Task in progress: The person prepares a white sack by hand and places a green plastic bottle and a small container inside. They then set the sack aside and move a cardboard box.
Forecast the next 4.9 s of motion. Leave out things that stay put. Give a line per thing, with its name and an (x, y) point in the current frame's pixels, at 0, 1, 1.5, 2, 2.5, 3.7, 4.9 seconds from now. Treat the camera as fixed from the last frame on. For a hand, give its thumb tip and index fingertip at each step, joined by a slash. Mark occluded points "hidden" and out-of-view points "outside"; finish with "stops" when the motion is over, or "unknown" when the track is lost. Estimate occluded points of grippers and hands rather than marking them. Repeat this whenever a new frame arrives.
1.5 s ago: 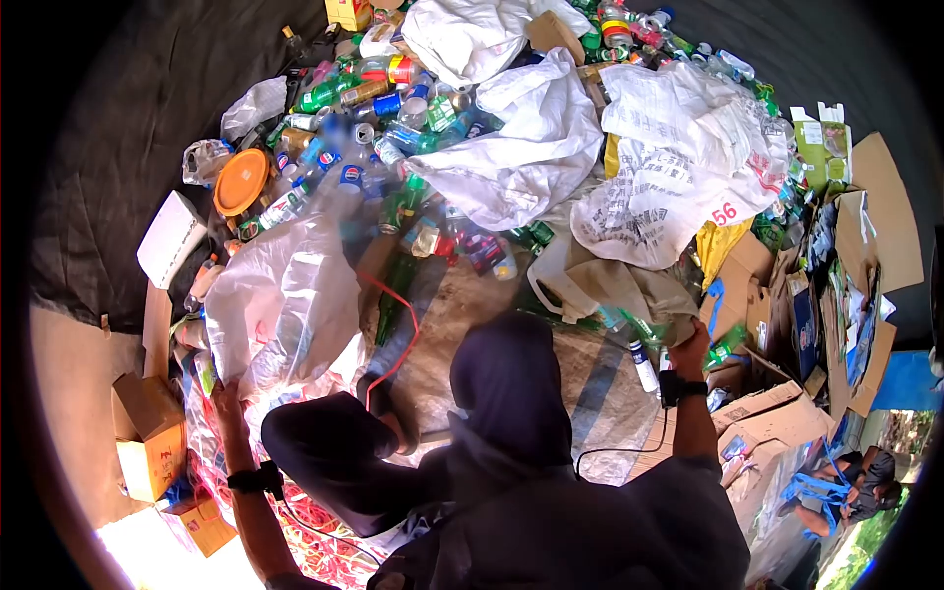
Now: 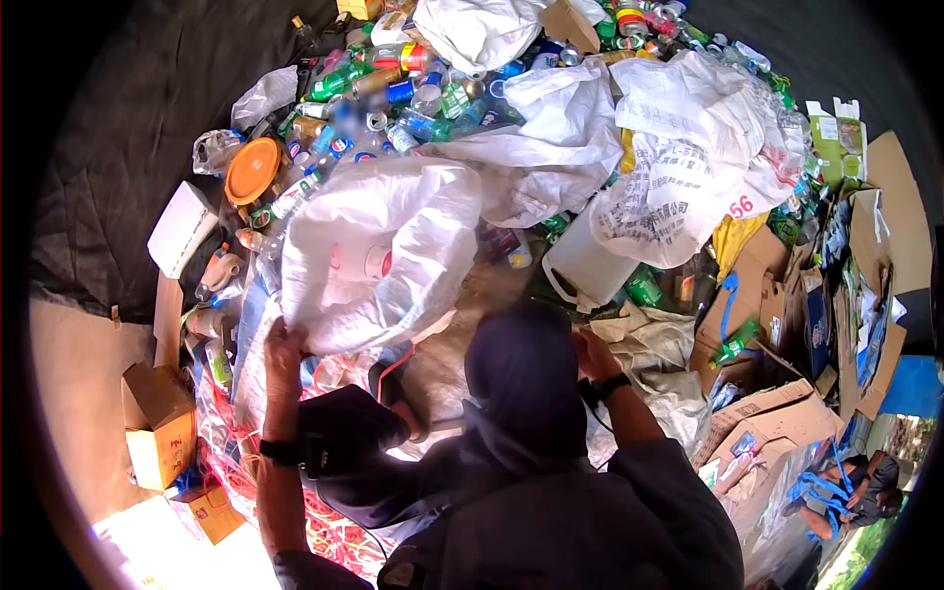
white woven sack with red and green print: (381, 254) (397, 267) (396, 268) (376, 280) (338, 289) (361, 278) (350, 328)
translucent white plastic jug: (590, 263) (586, 262) (560, 256) (526, 214) (393, 304) (397, 340) (363, 357)
left hand: (300, 323)/(304, 312) (321, 330)/(323, 321) (330, 320)/(325, 316) (329, 318)/(324, 311) (328, 320)/(323, 309) (310, 289)/(313, 278) (325, 318)/(326, 299)
right hand: (579, 324)/(573, 329) (571, 308)/(572, 306) (618, 309)/(617, 319) (645, 229)/(640, 239) (512, 273)/(520, 282) (511, 326)/(517, 342) (417, 338)/(419, 342)

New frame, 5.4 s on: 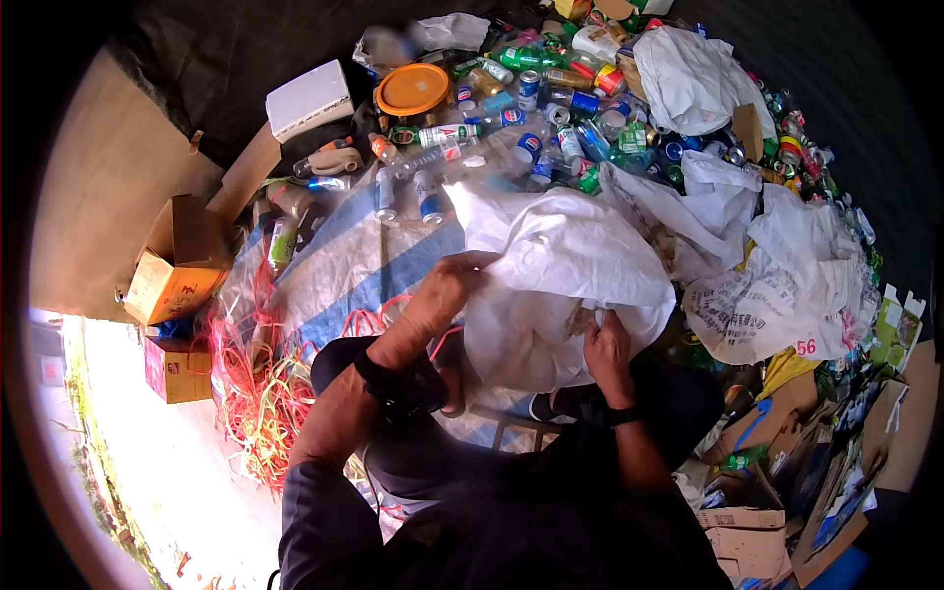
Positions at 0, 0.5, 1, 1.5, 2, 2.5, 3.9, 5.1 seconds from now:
white woven sack with red and green print: (558, 280) (560, 288) (554, 280) (522, 290) (543, 272) (512, 257) (473, 242) (475, 240)
translucent white plastic jug: (549, 324) hidden hidden hidden hidden (488, 269) (461, 262) (456, 261)
left hand: (489, 278)/(504, 268) (500, 285)/(497, 242) (526, 286)/(543, 268) (550, 325)/(565, 312) (486, 226)/(498, 214) (418, 194)/(425, 181) (357, 207)/(356, 199) (393, 266)/(368, 247)
right hand: (587, 320)/(596, 319) (560, 310)/(567, 305) (558, 291)/(568, 270) (559, 279)/(567, 260) (551, 265)/(558, 253) (604, 283)/(629, 251) (573, 241)/(570, 241) (551, 241)/(551, 254)

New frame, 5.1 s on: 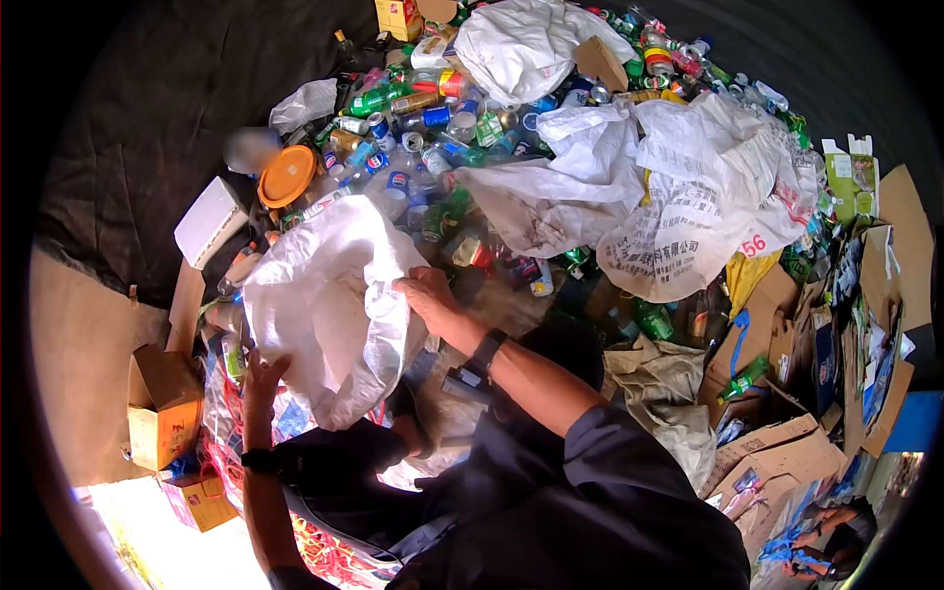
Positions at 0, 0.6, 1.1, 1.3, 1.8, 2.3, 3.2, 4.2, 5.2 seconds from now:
white woven sack with red and green print: (336, 307) (345, 296) (350, 281) (353, 280) (352, 278) (352, 277) (325, 304) (324, 325) (320, 341)
translucent white plastic jug: (339, 327) (342, 319) (348, 298) (349, 296) (348, 295) (349, 293) hidden hidden hidden
crumpled stained white sack: (561, 180) (561, 180) (559, 178) (562, 174) (571, 254) (576, 293) (606, 264) (484, 99) (307, 232)
left hand: (286, 355)/(268, 345) (280, 340)/(272, 328) (287, 320)/(283, 306) (288, 317)/(283, 303) (287, 311)/(284, 297) (288, 308)/(285, 293) (274, 309)/(252, 300) (299, 311)/(279, 292) (300, 274)/(301, 256)
right hand: (394, 279)/(400, 290) (483, 209)/(484, 200) (565, 207)/(578, 168) (548, 226)/(566, 183) (567, 322)/(574, 324) (588, 349)/(610, 342) (605, 324)/(616, 306) (521, 153)/(554, 127) (331, 302)/(330, 278)

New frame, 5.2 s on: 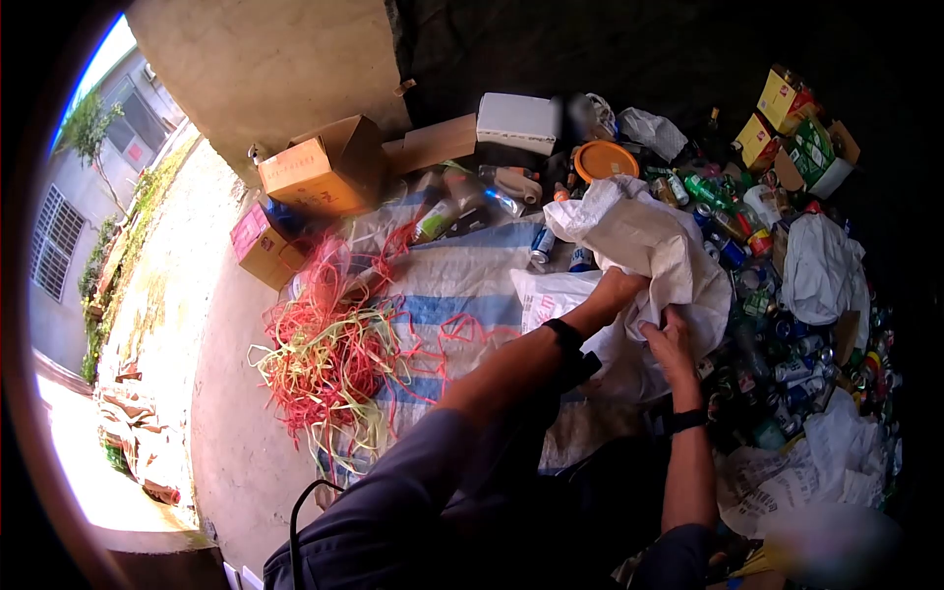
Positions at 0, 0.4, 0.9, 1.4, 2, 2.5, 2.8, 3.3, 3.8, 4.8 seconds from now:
white woven sack with red and green print: (605, 327) (610, 355) (619, 358) (611, 351) (611, 350) (625, 349) (627, 363) (640, 370) (626, 351) (586, 316)
crumpled stained white sack: (649, 248) (633, 256) (608, 230) (607, 246) (603, 236) (620, 241) (620, 232) (658, 266) (677, 262) (642, 233)
beige woven sack: (679, 571) (679, 571) (679, 571) (680, 575) (666, 573) (790, 514) (789, 333) (750, 310) (752, 320) (727, 292)
left hand: (654, 281)/(657, 269) (623, 283)/(632, 275) (615, 279)/(628, 267) (605, 270)/(612, 265) (606, 250)/(610, 249) (629, 268)/(628, 259) (652, 290)/(652, 274) (673, 317)/(677, 308) (683, 324)/(685, 301) (657, 296)/(664, 281)
right hand: (647, 320)/(653, 302) (738, 403)/(738, 386) (637, 579)/outside outside (611, 588)/outside (783, 483)/(787, 473) (751, 316)/(743, 309) (674, 316)/(684, 295) (724, 310)/(700, 289) (601, 397)/(615, 374)

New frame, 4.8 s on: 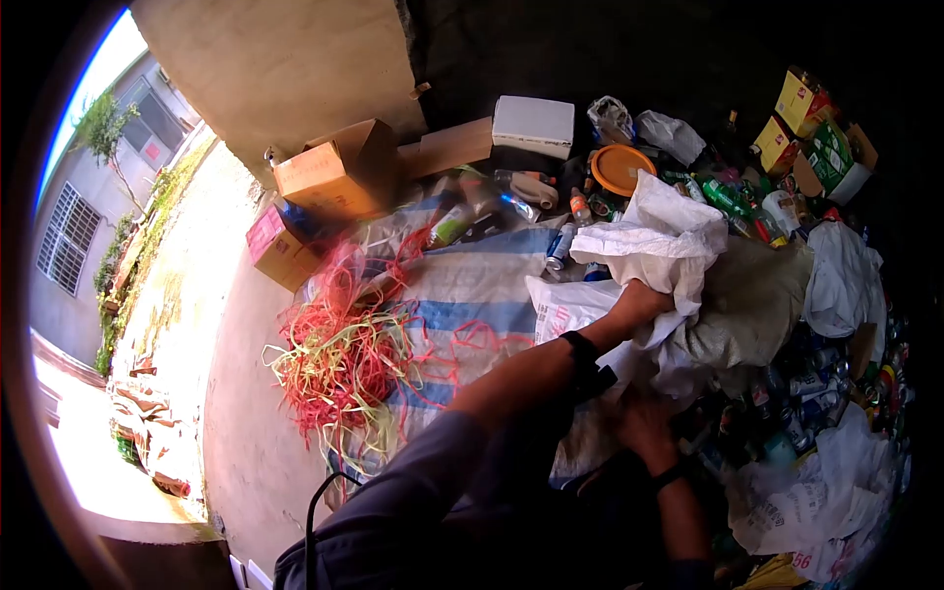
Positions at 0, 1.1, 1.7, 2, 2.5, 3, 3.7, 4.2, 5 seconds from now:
white woven sack with red and green print: (597, 327) (622, 327) (621, 322) (621, 323) (620, 319) (619, 324) (615, 308) (630, 314) (641, 318)
crumpled stained white sack: (656, 243) (385, 367) (351, 321) (334, 208) (392, 86) (449, 152) stops
beige woven sack: (742, 307) (458, 350) (436, 265) (434, 204) (449, 71) (464, 109) stops
left hand: (670, 309)/(678, 293) (412, 379)/(413, 371) (390, 331)/(391, 323) (388, 220)/(389, 208) (456, 262)/(464, 267) (452, 434)/(455, 435) (648, 371)/(655, 364) (637, 362)/(639, 352) (619, 336)/(610, 340)
right hand: (610, 411)/(626, 388) (624, 395)/(628, 387) (627, 395)/(625, 385) (627, 397)/(626, 385) (621, 393)/(622, 381) (625, 391)/(624, 379) (637, 369)/(639, 366) (658, 356)/(661, 357) (633, 368)/(635, 366)

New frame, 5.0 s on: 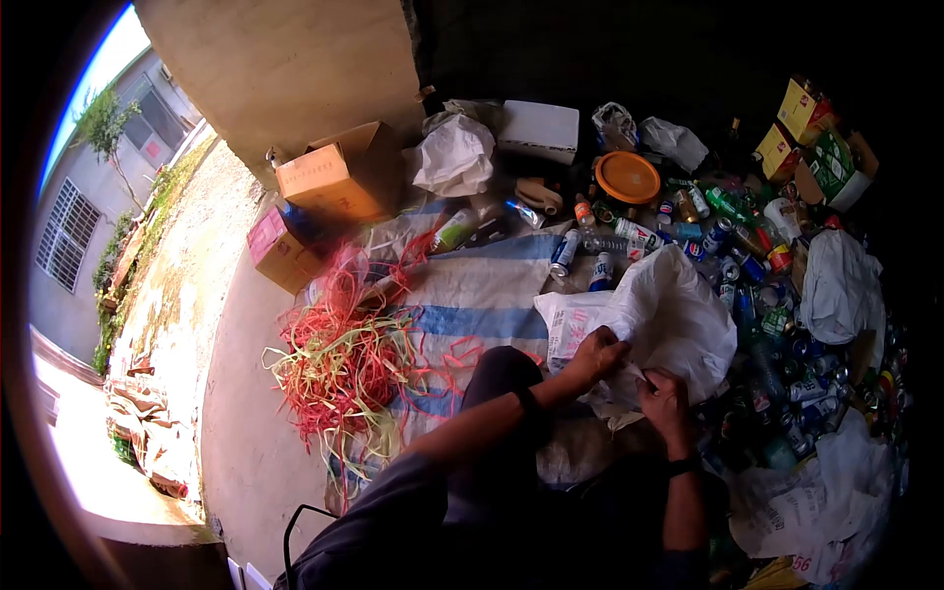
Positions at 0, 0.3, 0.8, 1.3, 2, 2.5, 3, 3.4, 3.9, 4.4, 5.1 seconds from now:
white woven sack with red and green print: (649, 327) (642, 332) (640, 329) (648, 330) (660, 335) (667, 342) (658, 324) (672, 345) stops
left hand: (627, 345)/(618, 348) (620, 341)/(620, 345) (613, 328)/(617, 329) (618, 328)/(615, 333) (604, 318)/(605, 322) (607, 332)/(616, 319) (597, 278)/(596, 269) (613, 305)/(617, 303) (605, 303)/(604, 301) (608, 299)/(610, 301) (611, 303)/(606, 309)
right hand: (641, 376)/(643, 374) (699, 353)/(710, 348) (702, 366)/(703, 356) (699, 366)/(701, 360) (689, 374)/(690, 373) (797, 406)/(790, 393) (623, 566)/(620, 572) (618, 574)/(618, 576) (705, 560)/(720, 562) (699, 562)/(713, 569) (670, 552)/(679, 572)

